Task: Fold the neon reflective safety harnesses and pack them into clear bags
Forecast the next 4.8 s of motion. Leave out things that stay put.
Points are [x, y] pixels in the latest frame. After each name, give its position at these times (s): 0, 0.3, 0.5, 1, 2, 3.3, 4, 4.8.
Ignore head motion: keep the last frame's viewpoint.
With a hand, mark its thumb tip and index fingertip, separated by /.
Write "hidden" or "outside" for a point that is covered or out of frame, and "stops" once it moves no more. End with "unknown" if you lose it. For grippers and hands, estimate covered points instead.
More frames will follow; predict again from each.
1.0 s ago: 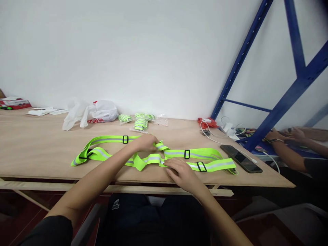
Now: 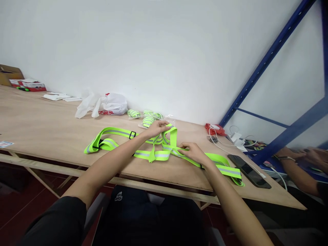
neon reflective safety harness: [165, 145] [162, 134] [159, 130] [157, 129] [157, 129] [161, 135] stops
left hand: [172, 128]/[172, 128] [165, 117]/[164, 118] [162, 111]/[159, 113] [153, 108]/[150, 112] [148, 107]/[145, 110] [198, 153]/[195, 151] [180, 141]/[174, 137] [181, 130]/[178, 136]
right hand: [179, 149]/[178, 150] [191, 139]/[193, 141] [198, 134]/[201, 135] [195, 132]/[195, 132] [208, 133]/[207, 130] unknown

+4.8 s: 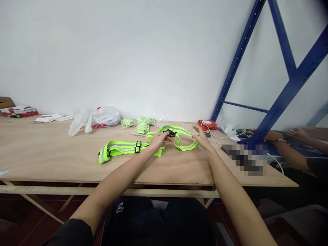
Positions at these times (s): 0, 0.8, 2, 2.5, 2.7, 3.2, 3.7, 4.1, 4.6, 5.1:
neon reflective safety harness: [154, 139] [153, 141] [163, 144] [163, 146] [163, 145] [162, 146] [163, 141] [163, 140] [164, 141] [161, 142]
left hand: [171, 131]/[169, 137] [171, 134]/[171, 140] [161, 140]/[157, 134] [165, 143]/[161, 137] [160, 141]/[161, 140] [161, 142]/[157, 139] [156, 136]/[156, 131] [154, 130]/[153, 133] [161, 133]/[158, 132] [159, 141]/[165, 130]
right hand: [193, 135]/[193, 127] [173, 138]/[167, 132] [220, 144]/[219, 141] [178, 151]/[178, 152] [177, 144]/[175, 139] [171, 145]/[168, 146] [174, 139]/[181, 143] [175, 136]/[180, 143] [174, 136]/[182, 142] [164, 143]/[160, 142]

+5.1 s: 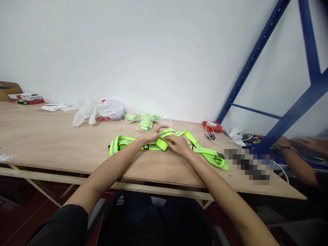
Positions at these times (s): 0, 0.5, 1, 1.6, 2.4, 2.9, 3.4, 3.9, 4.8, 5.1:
neon reflective safety harness: [165, 140] [167, 140] [173, 139] [173, 143] [176, 143] [181, 140] [175, 136] [176, 140] [175, 138] [174, 138]
left hand: [163, 139]/[170, 128] [160, 139]/[171, 127] [154, 135]/[164, 127] [161, 133]/[166, 131] [166, 134]/[169, 128] [155, 128]/[155, 123] [143, 120]/[143, 119] [172, 133]/[171, 127] [174, 133]/[173, 135] [174, 132]/[175, 134]
right hand: [167, 142]/[163, 140] [173, 137]/[171, 138] [197, 129]/[196, 131] [174, 141]/[171, 137] [174, 139]/[175, 141] [203, 126]/[204, 131] [216, 128]/[214, 130] [187, 121]/[187, 118] [171, 114]/[170, 111] [169, 110]/[165, 108]

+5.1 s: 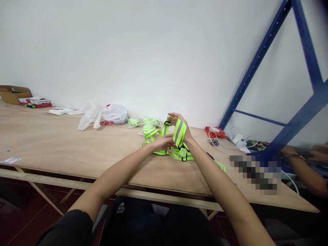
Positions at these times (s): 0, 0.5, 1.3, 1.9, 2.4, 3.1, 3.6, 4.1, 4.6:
neon reflective safety harness: [178, 143] [175, 144] [163, 135] [158, 150] [158, 151] [159, 151] [160, 155] stops
left hand: [178, 138]/[178, 139] [179, 144]/[179, 145] [124, 102]/[125, 98] [90, 120]/[94, 119] [135, 155]/[136, 154] [129, 121]/[125, 123] [123, 130]/[121, 128] [111, 158]/[115, 157] [123, 151]/[124, 150]
right hand: [173, 117]/[169, 114] [172, 120]/[170, 115] [166, 147]/[161, 137] [188, 155]/[181, 153] [168, 166]/[164, 156] [187, 172]/[174, 170] [184, 173]/[182, 168] [183, 176]/[176, 174] [179, 186]/[175, 171]

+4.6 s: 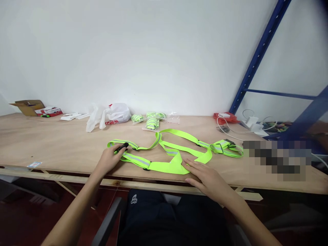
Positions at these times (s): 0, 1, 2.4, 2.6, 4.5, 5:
left hand: [127, 147]/[128, 146] [140, 166]/[143, 154] [154, 180]/[159, 167] [154, 180]/[159, 166] [96, 148]/[89, 154] [94, 145]/[90, 152]
right hand: [187, 177]/[181, 163] [211, 162]/[204, 149] [227, 133]/[222, 133] [251, 135]/[248, 133] [253, 159]/[262, 161] [249, 156]/[255, 154]

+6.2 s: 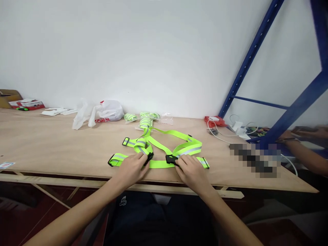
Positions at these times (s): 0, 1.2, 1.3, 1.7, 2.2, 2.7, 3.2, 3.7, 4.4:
left hand: [149, 161]/[145, 163] [155, 165]/[153, 157] [155, 163]/[152, 156] [156, 165]/[151, 161] [157, 165]/[153, 160] [156, 163]/[155, 156] [155, 162]/[150, 157] [158, 165]/[154, 158] [160, 170]/[157, 162]
right hand: [177, 163]/[176, 165] [180, 166]/[182, 160] [181, 165]/[183, 159] [181, 166]/[181, 161] [181, 166]/[180, 161] [181, 166]/[180, 160] [180, 165]/[179, 159] [179, 167]/[178, 161] [175, 169]/[175, 162]

